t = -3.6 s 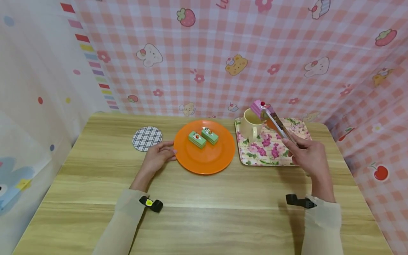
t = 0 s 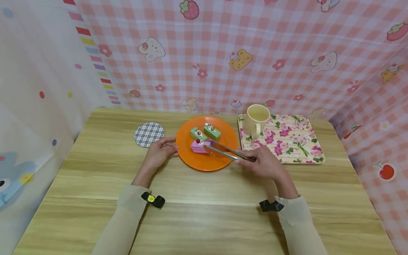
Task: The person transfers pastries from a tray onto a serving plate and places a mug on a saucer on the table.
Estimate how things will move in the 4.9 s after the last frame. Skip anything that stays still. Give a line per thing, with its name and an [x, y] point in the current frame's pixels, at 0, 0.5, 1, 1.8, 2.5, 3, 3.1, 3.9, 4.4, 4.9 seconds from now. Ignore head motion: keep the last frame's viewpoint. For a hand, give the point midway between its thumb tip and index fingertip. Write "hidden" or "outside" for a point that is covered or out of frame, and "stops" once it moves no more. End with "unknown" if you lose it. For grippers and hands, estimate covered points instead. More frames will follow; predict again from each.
metal serving tongs: [231, 152] [233, 151] [238, 145] [251, 135] [275, 131] [286, 130] [286, 130] [300, 130] [306, 140] [316, 145]
right hand: [233, 156] [236, 154] [240, 151] [251, 140] [275, 135] [286, 133] [286, 134] [295, 132] [301, 140] [312, 144]

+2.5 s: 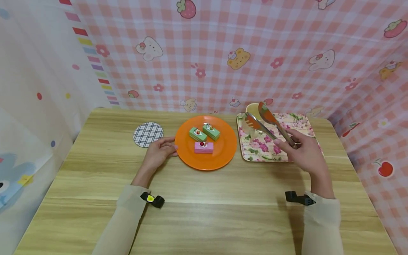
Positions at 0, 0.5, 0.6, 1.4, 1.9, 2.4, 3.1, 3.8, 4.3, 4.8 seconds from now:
metal serving tongs: [273, 130] [285, 128] [285, 128] [299, 129] [305, 138] [315, 143] [317, 149] [317, 159] [317, 162] [319, 166]
right hand: [274, 134] [284, 132] [285, 132] [293, 131] [300, 138] [311, 142] [313, 148] [314, 156] [312, 160] [314, 147]

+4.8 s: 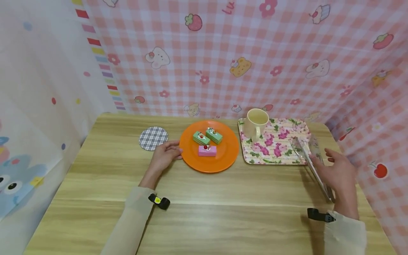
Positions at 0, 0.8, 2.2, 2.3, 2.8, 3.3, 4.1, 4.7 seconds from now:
pale yellow mug: [256, 123] [256, 123] [256, 123] [256, 123] [256, 123] [256, 123] [252, 119] [228, 119]
left hand: [181, 145] [169, 138] [152, 139] stops
right hand: [312, 150] [282, 139] [252, 132] [252, 131] [250, 131] [252, 130] [250, 128] [230, 129]

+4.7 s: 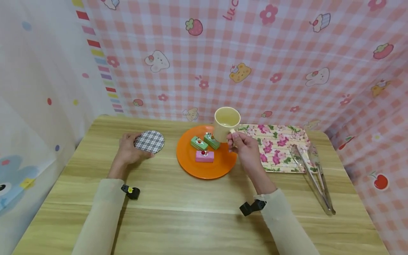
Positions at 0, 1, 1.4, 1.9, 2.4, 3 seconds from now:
pale yellow mug: [226, 124] [179, 127] [163, 129] [153, 129] [147, 130] [148, 130]
right hand: [228, 134] [185, 137] [169, 138] [157, 138] [153, 140] [152, 143]

